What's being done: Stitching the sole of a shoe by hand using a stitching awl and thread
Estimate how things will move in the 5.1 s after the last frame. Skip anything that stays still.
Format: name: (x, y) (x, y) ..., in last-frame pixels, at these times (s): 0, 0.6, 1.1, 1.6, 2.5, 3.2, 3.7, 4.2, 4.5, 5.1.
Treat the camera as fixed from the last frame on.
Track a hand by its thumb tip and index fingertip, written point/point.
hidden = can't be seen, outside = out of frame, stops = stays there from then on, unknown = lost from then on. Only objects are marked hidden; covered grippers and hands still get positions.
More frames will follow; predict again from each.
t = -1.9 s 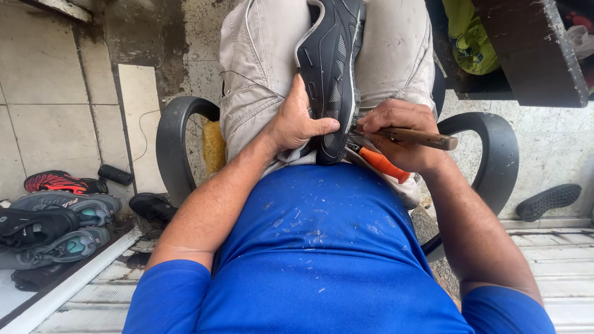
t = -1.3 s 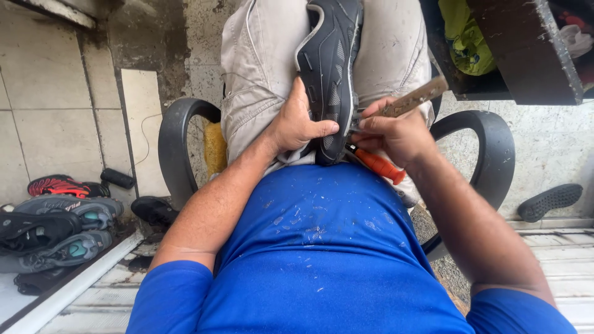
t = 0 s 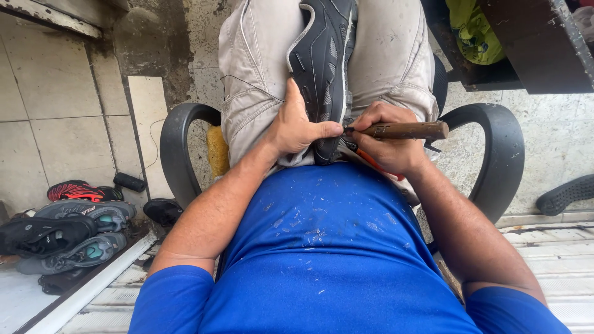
wooden-handled knife: (401, 131) (379, 174) (398, 146) (400, 133) outside hidden hidden hidden hidden hidden
orange-handled stitching awl: (369, 161) (369, 161) (369, 161) (369, 161) (369, 161) (387, 163) (416, 178) (408, 170) (413, 135) (365, 126)
left hand: (335, 126)/(299, 80) (340, 128)/(299, 72) (343, 130)/(298, 72) (343, 129)/(302, 73) (331, 120)/(321, 82) (339, 128)/(340, 92) (333, 125)/(336, 96) (336, 125)/(336, 91) (342, 125)/(339, 93) (338, 127)/(337, 99)
right hand: (349, 135)/(358, 130) (338, 146)/(350, 145) (351, 129)/(356, 130) (353, 145)/(356, 146) outside (396, 183)/(394, 159) (417, 196)/(419, 162) (407, 183)/(401, 156) (389, 145)/(404, 134) (350, 117)/(368, 122)

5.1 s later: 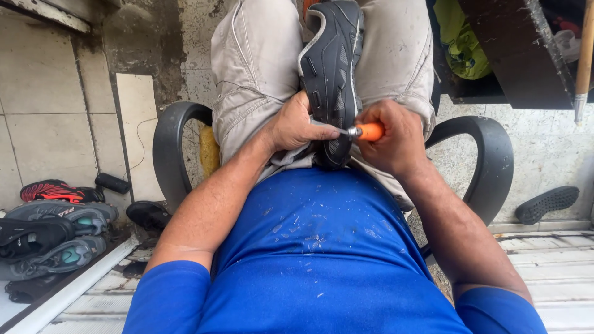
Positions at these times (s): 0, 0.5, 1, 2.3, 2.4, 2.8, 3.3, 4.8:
orange-handled stitching awl: (368, 132) (385, 96) (414, 183) (398, 150) (397, 148) (393, 146) (387, 147) (400, 156)
right hand: (351, 122)/(368, 128) (371, 103)/(385, 96) (408, 190)/(408, 169) (403, 157)/(395, 143) (399, 153)/(392, 140) (398, 152)/(383, 139) (394, 150)/(378, 138) (394, 162)/(383, 141)

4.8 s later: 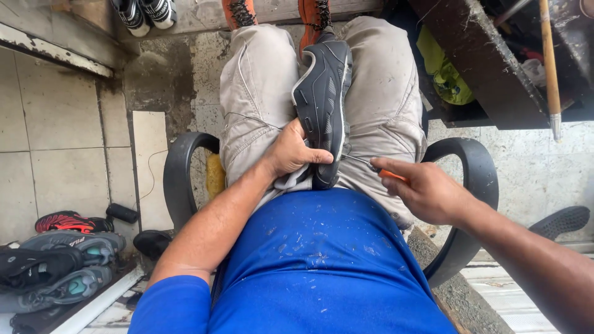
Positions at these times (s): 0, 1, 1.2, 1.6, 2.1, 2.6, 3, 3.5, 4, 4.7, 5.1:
black and grey sneaker: (324, 109) (335, 115) (337, 115) (336, 112) (334, 109) (330, 104) (332, 113) (330, 115) (322, 110) (322, 102) (330, 102)
orange-handled stitching awl: (388, 173) (444, 138) (445, 141) (448, 142) (450, 144) (449, 144) (447, 148) (445, 153) (442, 158) (432, 154) (425, 153)
thin black thread: hidden hidden hidden (247, 128) (305, 131) (270, 136) (235, 129) (242, 131) (236, 132) (281, 132) (306, 132)
left hand: (332, 158)/(330, 128) (364, 135)/(354, 113) (343, 118)/(336, 115) (306, 150)/(315, 137) (283, 133)/(283, 131) (210, 128)/(227, 135) (331, 133)/(313, 146) (360, 126)/(347, 148) (343, 121)/(340, 131) (337, 117)/(324, 123) (308, 154)/(292, 114)
right hand: (383, 179)/(372, 161) (378, 133)/(381, 133) (380, 135)/(380, 134) (373, 127)/(379, 132) (354, 153)/(382, 131) (358, 157)/(379, 131) (356, 148)/(371, 139) (371, 144)/(376, 147) (370, 133)/(374, 134) (339, 152)/(345, 123) (352, 159)/(352, 143)

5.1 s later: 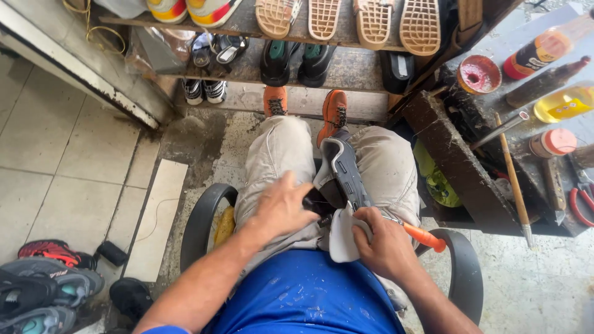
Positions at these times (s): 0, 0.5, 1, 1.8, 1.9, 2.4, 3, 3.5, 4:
black and grey sneaker: (345, 181) (348, 183) (349, 183) (342, 198) (345, 198) (340, 193) (333, 196) (334, 180) (333, 183)
orange-handled stitching awl: (419, 235) (426, 236) (419, 236) (428, 243) (429, 244) (433, 248) (493, 240) (386, 234) (386, 234)
thin black thread: (320, 201) (298, 188) (283, 184) hidden hidden hidden hidden hidden (389, 196)
left hand: (320, 219)/(311, 185) (234, 174)/(238, 177) (350, 232)/(330, 207) (355, 219)/(338, 224) (356, 221)/(330, 218) (352, 205)/(323, 211) (338, 201)/(335, 215) (340, 187)/(335, 192) (341, 190)/(339, 203)
right hand: (357, 230)/(358, 217) (369, 229)/(369, 221) (364, 238)/(365, 226) (381, 224)/(380, 225) (378, 222)/(377, 225) (381, 223)/(372, 221) (388, 230)/(423, 225) outside/(349, 289) (410, 217)/(448, 181)

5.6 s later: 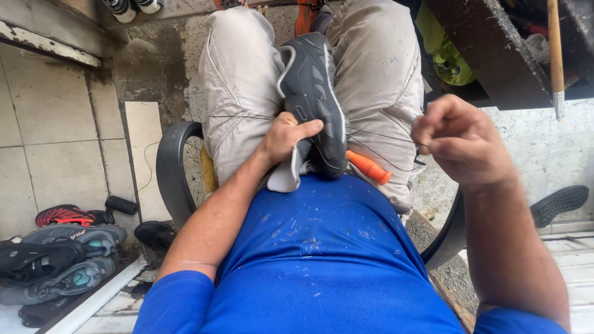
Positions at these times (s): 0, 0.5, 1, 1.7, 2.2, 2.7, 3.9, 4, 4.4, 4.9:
orange-handled stitching awl: (366, 165) (366, 165) (366, 165) (377, 174) (382, 179) (404, 198) (385, 189) stops
thin black thread: (381, 136) (233, 120) (197, 118) (101, 91) (242, 113) (377, 135) stops
left hand: (319, 122)/(310, 133) (179, 112)/(181, 122) (66, 102)/(92, 124) (86, 98)/(72, 94) (318, 109)/(321, 95) (311, 150)/(306, 100) (312, 153)/(306, 101) stops

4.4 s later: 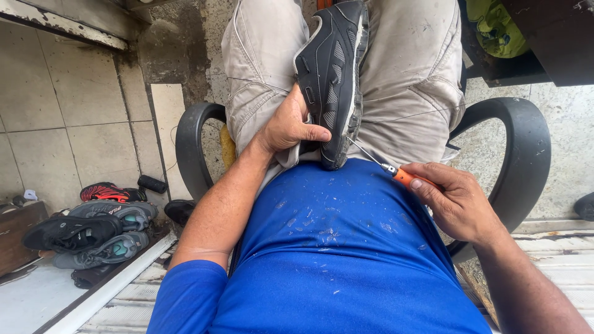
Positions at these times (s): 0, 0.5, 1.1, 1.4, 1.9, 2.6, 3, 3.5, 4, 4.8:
black and grey sneaker: (332, 83) (334, 83) (333, 84) (334, 83) (331, 83) (334, 85) (334, 88) (329, 85) (332, 79) (357, 84)
orange-handled stitching awl: (408, 179) (409, 180) (383, 146) (375, 145) (364, 148) (398, 170) (402, 173) (383, 153) (383, 153) (403, 139)
left hand: (329, 136)/(324, 79) (332, 138)/(324, 78) (337, 141)/(317, 82) (338, 140)/(322, 79) (330, 133)/(324, 83) (332, 143)/(336, 92) (340, 143)/(342, 109) (334, 137)/(335, 98) (335, 141)/(336, 103) (359, 126)/(362, 98)
right hand: (414, 182)/(402, 169) (412, 177)/(398, 162) (403, 161)/(375, 142) (392, 162)/(361, 138) (371, 162)/(348, 138) (385, 178)/(372, 143) (407, 179)/(392, 161) (397, 170)/(382, 152) (381, 165)/(371, 145) (395, 141)/(398, 138)

